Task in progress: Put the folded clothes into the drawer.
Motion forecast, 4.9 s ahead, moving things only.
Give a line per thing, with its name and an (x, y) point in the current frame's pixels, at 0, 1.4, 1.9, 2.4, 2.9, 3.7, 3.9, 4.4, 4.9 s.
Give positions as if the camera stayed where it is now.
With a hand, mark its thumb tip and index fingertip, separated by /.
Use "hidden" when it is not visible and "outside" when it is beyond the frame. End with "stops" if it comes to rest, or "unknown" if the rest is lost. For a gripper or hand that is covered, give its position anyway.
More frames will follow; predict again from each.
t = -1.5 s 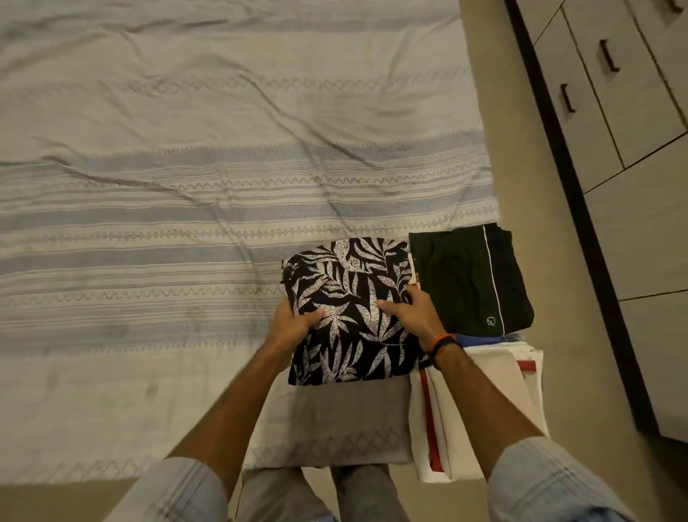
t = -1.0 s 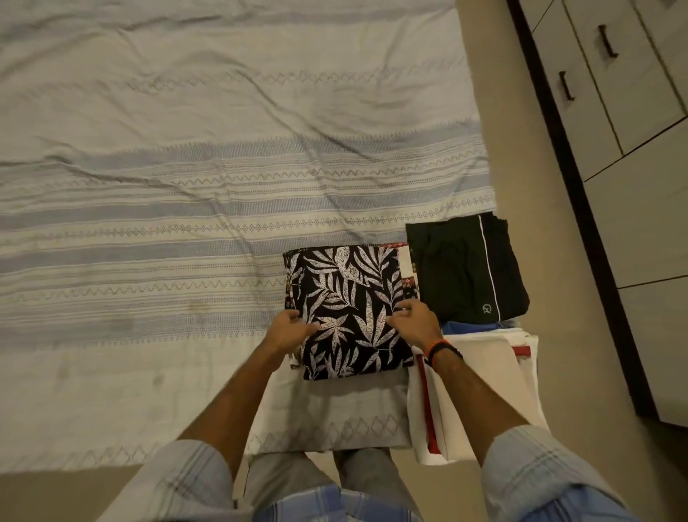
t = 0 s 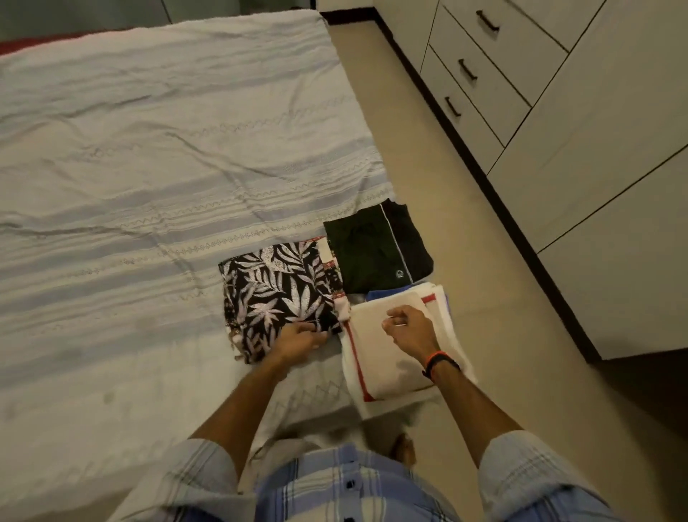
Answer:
stack of beige, red and white folded clothes: (400, 347) (400, 344) (402, 344) (404, 343) (450, 322) (527, 234) (503, 197) (446, 135) (401, 88)
left hand: (324, 335)/(319, 332) (378, 341)/(355, 348) (387, 338)/(368, 346) (384, 340)/(366, 339) (435, 321)/(411, 315) (520, 226)/(489, 230) (495, 188)/(469, 195) (439, 122)/(423, 130) (396, 70)/(380, 83)
right hand: (386, 322)/(388, 312) (426, 325)/(438, 318) (420, 323)/(423, 319) (424, 323)/(424, 316) (488, 304)/(479, 295) (568, 206)/(554, 203) (537, 167)/(527, 166) (468, 103)/(463, 106) (415, 56)/(409, 63)

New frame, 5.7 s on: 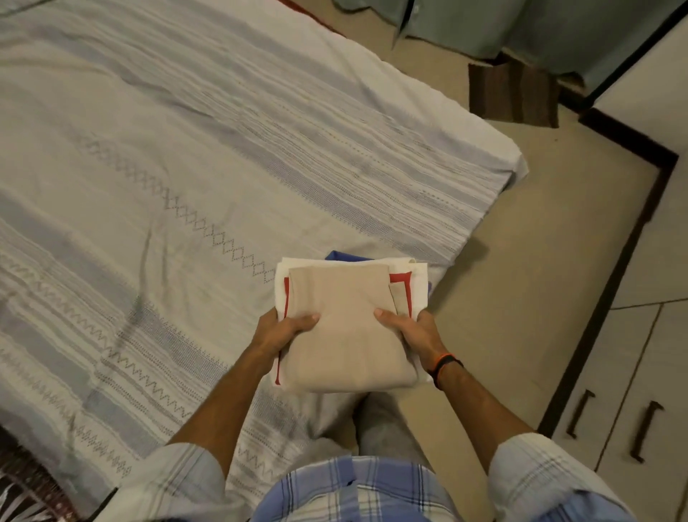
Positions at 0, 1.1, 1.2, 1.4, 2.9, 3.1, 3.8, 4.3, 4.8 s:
stack of beige, red and white folded clothes: (348, 325) (351, 256) (352, 254) (359, 251) stops
left hand: (320, 318)/(306, 305) (323, 245)/(308, 244) (323, 244)/(299, 242) (324, 254)/(300, 248) outside outside outside outside outside
right hand: (376, 315)/(388, 304) (385, 239)/(399, 233) (388, 241)/(402, 233) (386, 254)/(405, 241) outside outside outside outside outside

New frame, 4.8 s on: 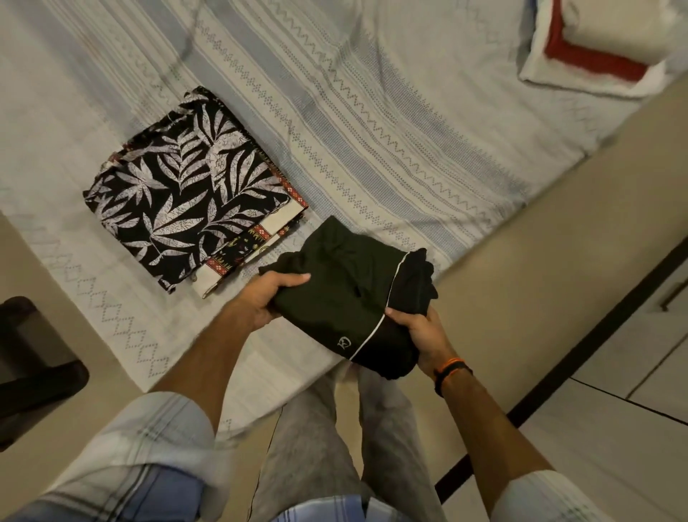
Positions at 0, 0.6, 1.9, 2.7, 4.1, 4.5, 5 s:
dark green folded shorts with white stripe: (351, 294) (454, 261) (501, 52) (459, 10) stops
left hand: (312, 280)/(308, 277) (440, 254)/(403, 230) outside outside (301, 281)/(285, 275) (173, 275)/(173, 278) (140, 232)/(122, 256)
right hand: (385, 314)/(389, 298) (540, 279)/(544, 260) outside outside (412, 207)/(407, 197) (287, 209)/(289, 200) (233, 164)/(264, 147)

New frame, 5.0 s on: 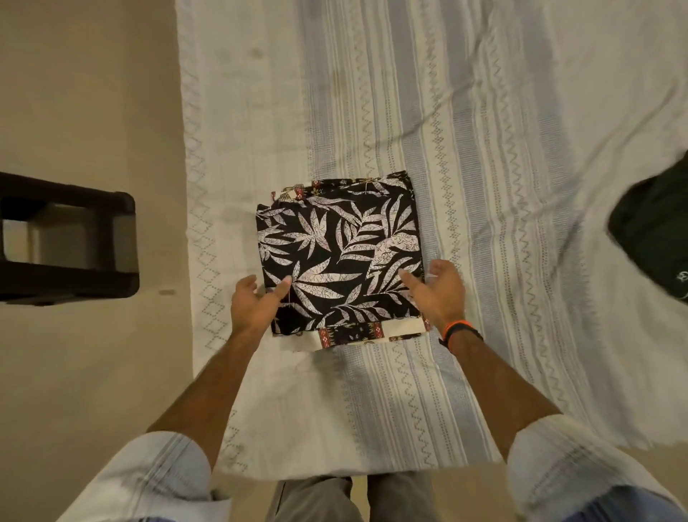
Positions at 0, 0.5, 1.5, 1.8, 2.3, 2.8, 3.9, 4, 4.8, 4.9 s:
black and white leaf-patterned shorts stack: (341, 258) (345, 260) (425, 361) (552, 455) outside outside outside outside hidden hidden
left hand: (288, 277)/(255, 277) (320, 264)/(308, 264) (403, 377)/(385, 342) (562, 489)/(515, 420) outside outside outside outside outside outside
right hand: (400, 271)/(430, 264) (378, 254)/(393, 247) (481, 409)/(495, 371) outside/(644, 498) outside outside outside outside outside outside

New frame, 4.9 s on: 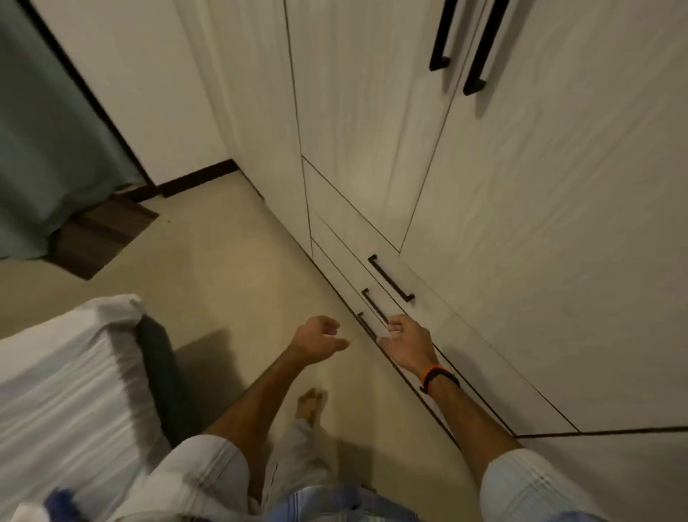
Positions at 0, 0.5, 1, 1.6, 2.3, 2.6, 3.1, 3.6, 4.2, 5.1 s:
wide wardrobe drawer with dark handle: (393, 279) (393, 279) (389, 280) (378, 278) (366, 272) (368, 275) (367, 307) (357, 335) (355, 395) (382, 429)
left hand: (348, 342)/(337, 328) (361, 288)/(368, 270) (365, 283)/(385, 264) (344, 301)/(366, 280) (350, 300)/(376, 277) (344, 310)/(371, 282) (352, 390)/(376, 352) (363, 500)/(384, 431) outside outside
right hand: (378, 343)/(387, 323) (378, 302)/(396, 286) (373, 302)/(396, 281) (352, 317)/(376, 294) (369, 321)/(384, 301) (374, 354)/(401, 321) (383, 430)/(394, 374) (385, 509)/(387, 440) outside outside

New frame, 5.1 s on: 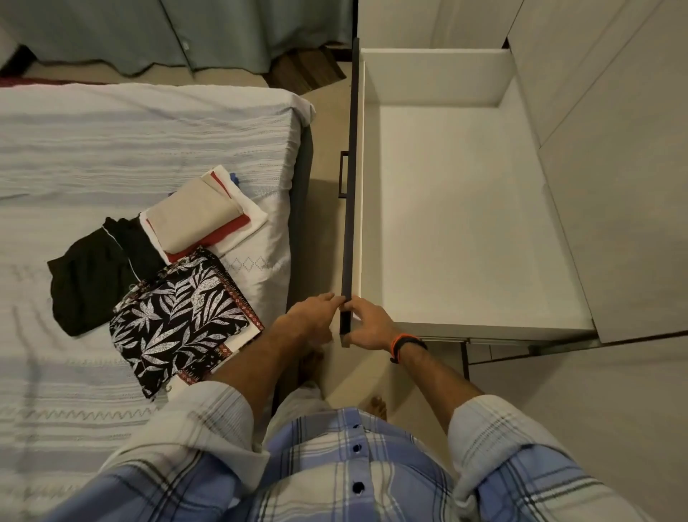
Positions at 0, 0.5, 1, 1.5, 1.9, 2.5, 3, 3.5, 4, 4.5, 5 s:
stack of beige, red and white folded clothes: (199, 215) (199, 215) (199, 215) (199, 215) (200, 219) (203, 221) (223, 212) (236, 216) (223, 201) (245, 139) (368, 104)
left hand: (329, 341)/(343, 294) (284, 304)/(268, 282) (176, 250)/(168, 256) (157, 225)/(152, 235) (184, 221)/(176, 218) (182, 224)/(175, 222) (179, 208)/(182, 239) (206, 208)/(203, 222) (189, 186)/(183, 203) (206, 114)/(198, 128) (348, 63)/(333, 73)
right hand: (343, 340)/(341, 310) (315, 294)/(310, 277) (235, 238)/(237, 226) (204, 200)/(219, 189) (205, 191)/(225, 185) (192, 195)/(203, 196) (216, 183)/(219, 185) (235, 189)/(247, 183) (225, 173)/(236, 169) (252, 108)/(269, 106) (392, 81)/(404, 88)

